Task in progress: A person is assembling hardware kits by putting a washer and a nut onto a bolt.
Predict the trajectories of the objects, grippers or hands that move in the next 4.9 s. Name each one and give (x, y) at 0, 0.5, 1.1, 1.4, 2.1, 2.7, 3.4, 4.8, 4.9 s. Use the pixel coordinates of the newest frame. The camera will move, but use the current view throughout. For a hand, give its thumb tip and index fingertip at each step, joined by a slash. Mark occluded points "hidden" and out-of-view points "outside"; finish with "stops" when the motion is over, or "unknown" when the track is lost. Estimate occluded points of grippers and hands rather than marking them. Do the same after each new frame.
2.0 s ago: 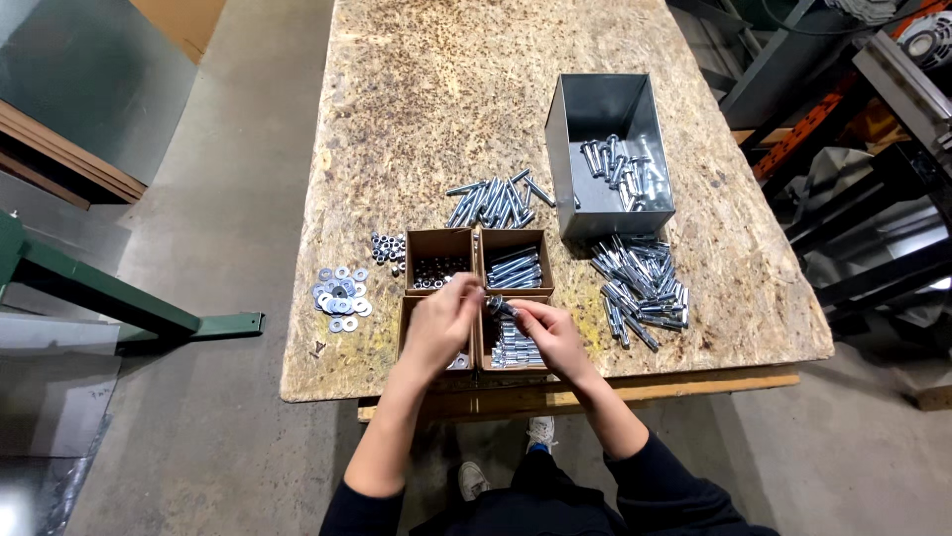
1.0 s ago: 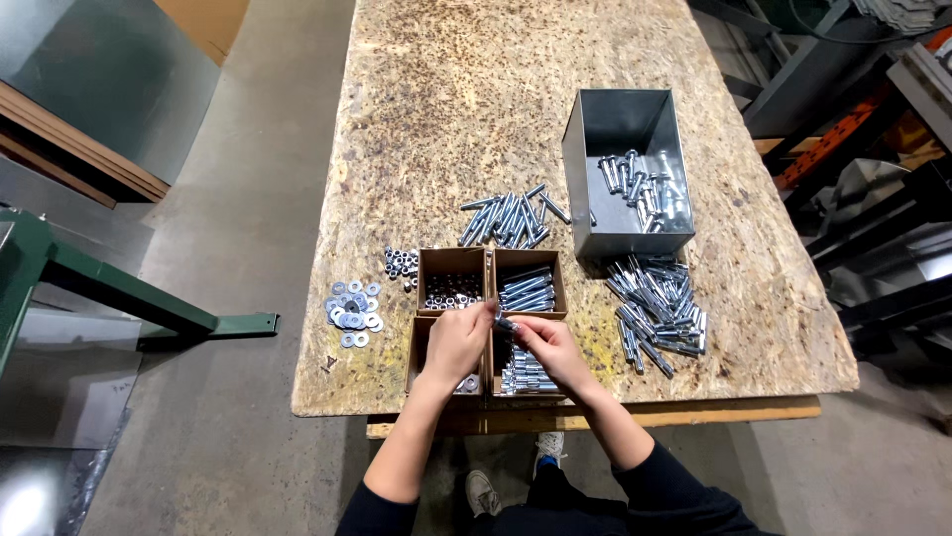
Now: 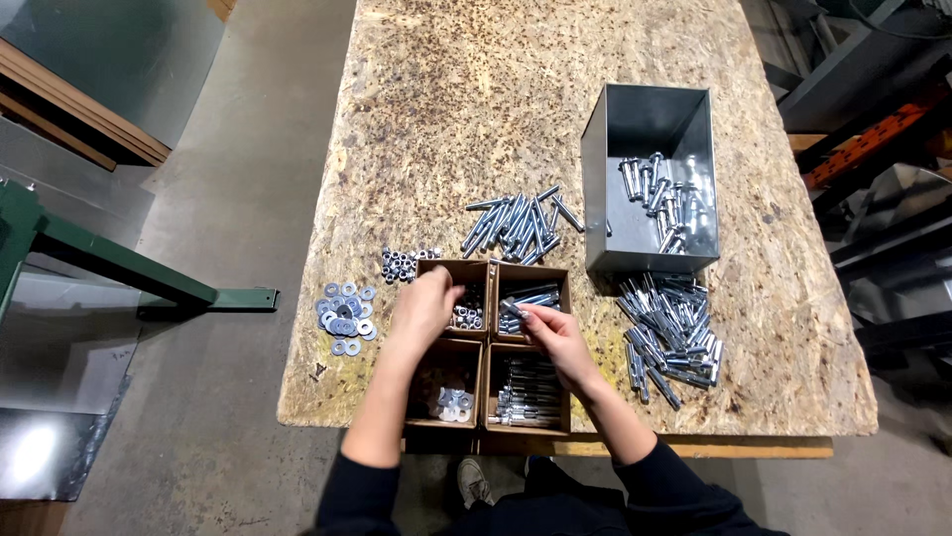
steel bolt: (519, 311) (524, 307) (517, 341) (535, 364) (539, 399) (616, 384) (533, 309) hidden hidden
flat steel washer: (512, 305) (517, 301) (468, 340) hidden hidden hidden hidden hidden hidden
left hand: (464, 292)/(453, 294) (452, 296)/(454, 297) (471, 361)/(476, 337) (451, 393)/(457, 378) (527, 411)/(531, 394) (519, 361)/(518, 360) (492, 358)/(507, 347) (556, 247)/(562, 240) (550, 241)/(554, 232)
right hand: (525, 313)/(513, 303) (536, 309)/(521, 298) (528, 344)/(514, 332) (549, 367)/(535, 353) (540, 402)/(525, 390) (624, 394)/(614, 384) (546, 321)/(543, 312) (646, 194)/(645, 186) (639, 190)/(636, 184)

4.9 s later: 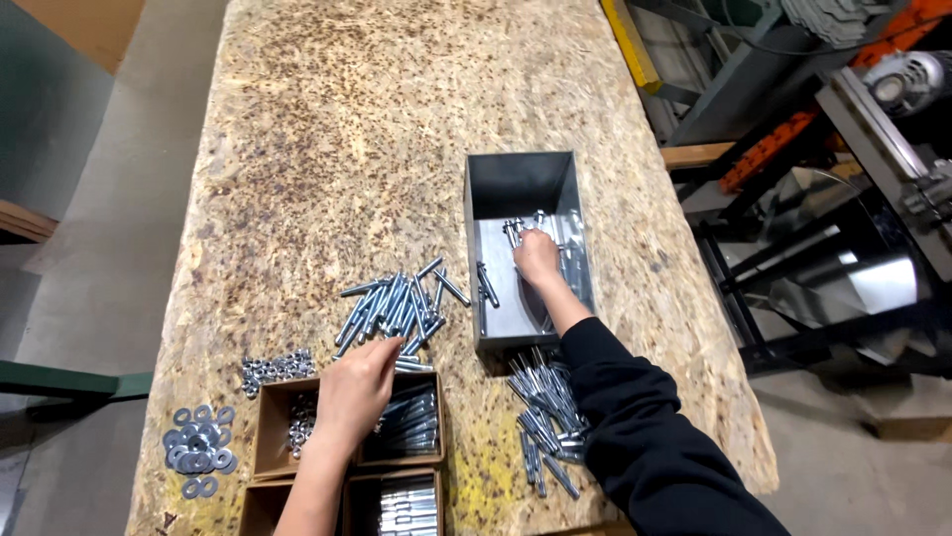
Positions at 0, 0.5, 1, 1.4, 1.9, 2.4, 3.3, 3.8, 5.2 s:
steel bolt: hidden (500, 243) (543, 278) (505, 373) (425, 527) outside outside outside (368, 409)
flat steel washer: hidden hidden hidden (500, 366) (419, 522) outside outside outside (358, 403)
left hand: (395, 356)/(402, 342) (379, 353)/(383, 341) (397, 369)/(401, 356) (432, 416)/(441, 384) outside/(406, 529) outside outside (317, 516)/outside (316, 414)/(319, 414)
right hand: (524, 251)/(522, 244) (508, 254)/(511, 252) (536, 271)/(531, 265) (517, 383)/(508, 364) (429, 526)/(413, 505) outside outside outside (366, 421)/(365, 396)

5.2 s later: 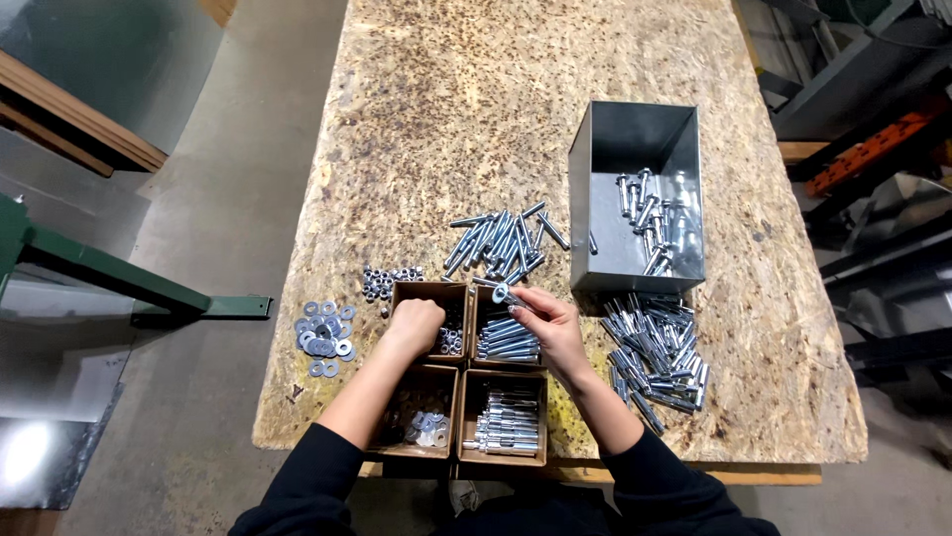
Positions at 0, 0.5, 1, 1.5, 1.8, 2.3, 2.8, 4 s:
steel bolt: (510, 299) (499, 324) (522, 366) (521, 404) (521, 418) (598, 404) (585, 417) (506, 314)
flat steel washer: (501, 293) (492, 321) hidden hidden hidden hidden hidden hidden
left hand: (426, 324)/(428, 326) (485, 336)/(498, 304) (427, 408)/(427, 394) (425, 407)/(423, 397) (496, 422)/(505, 408) (485, 380)/(487, 379) (495, 390)/(501, 388) (441, 335)/(450, 331)
right hand: (507, 309)/(509, 288) (491, 335)/(491, 311) (516, 376)/(515, 352) (516, 418)/(517, 391) (510, 431)/(509, 398) (591, 415)/(592, 393) (581, 424)/(581, 404) (510, 315)/(512, 318)

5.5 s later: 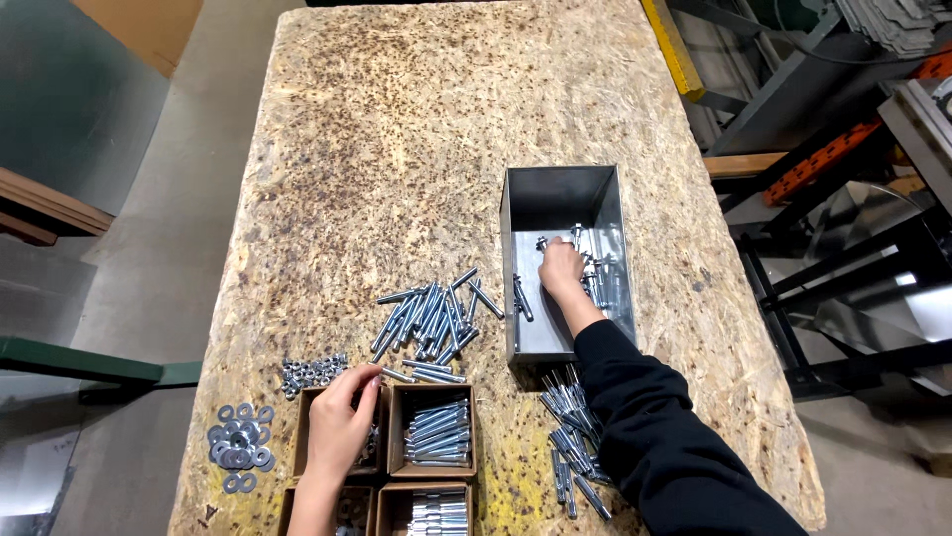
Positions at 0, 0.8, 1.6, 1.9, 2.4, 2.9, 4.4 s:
steel bolt: (546, 246) (596, 345) outside outside outside outside (367, 443)
flat steel washer: hidden hidden outside outside outside (334, 532) (348, 443)
left hand: (373, 384)/(381, 369) (392, 424)/(400, 409) outside outside outside (326, 524)/(329, 513) (335, 486)/(345, 432)
right hand: (554, 262)/(557, 250) (598, 341)/(591, 339) outside outside outside outside/(331, 522) (371, 447)/(361, 424)

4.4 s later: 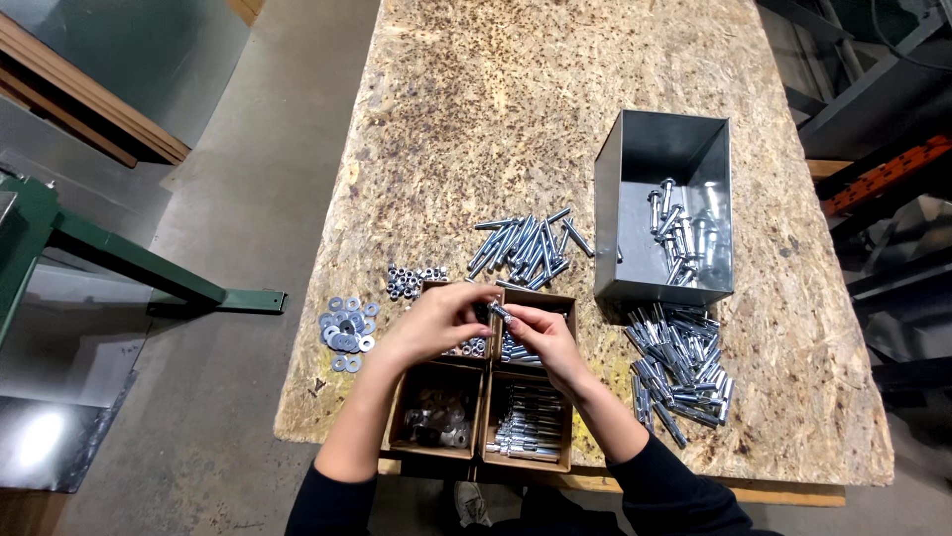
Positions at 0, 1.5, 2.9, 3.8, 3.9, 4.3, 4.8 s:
steel bolt: (501, 313) (553, 418) (528, 318) hidden hidden hidden hidden
steel bolt: (619, 255) (619, 255) (619, 255) (619, 255) (619, 255) (619, 255) (611, 227)
left hand: (488, 332)/(497, 291) (526, 423)/(532, 419) (493, 394)/(502, 390) (607, 300)/(613, 298) (620, 284)/(624, 281) (626, 230)/(626, 233) (604, 229)/(605, 233)
right hand: (506, 315)/(497, 297) (545, 432)/(542, 398) (539, 320)/(536, 322) (664, 266)/(658, 260) (682, 249)/(676, 241) (651, 214)/(648, 206) (607, 235)/(614, 233)

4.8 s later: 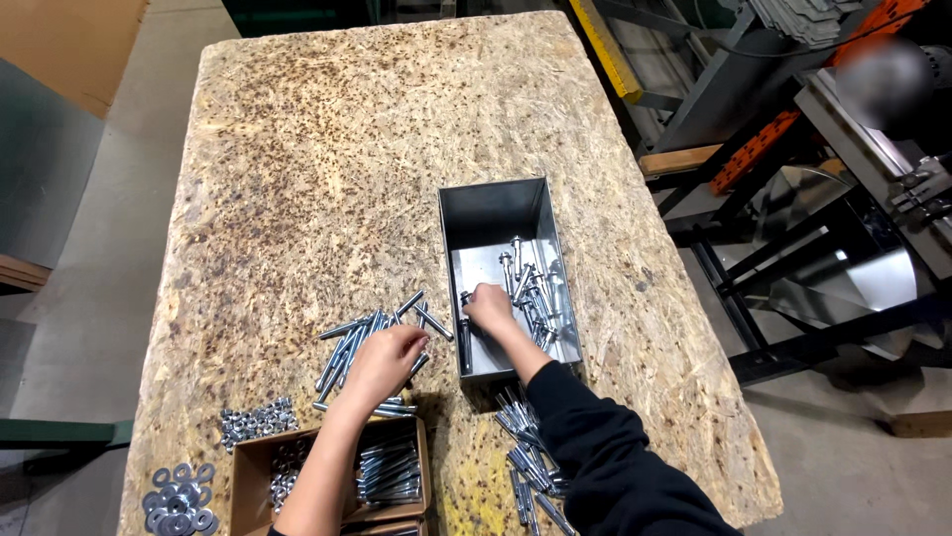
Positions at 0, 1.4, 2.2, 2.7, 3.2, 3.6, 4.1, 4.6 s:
steel bolt: (467, 302) outside outside outside outside (269, 513) (259, 504) (285, 484)
flat steel washer: hidden hidden outside outside outside (255, 514) (247, 504) (275, 485)
left hand: (421, 343)/(429, 341) outside outside outside (255, 529)/outside (225, 509)/(239, 528) (251, 463)/(263, 506) (227, 482)/(241, 510)
right hand: (465, 312)/(473, 306) outside outside outside outside/(270, 534) (265, 528)/(260, 509) (260, 511)/(253, 495) (284, 497)/(282, 481)

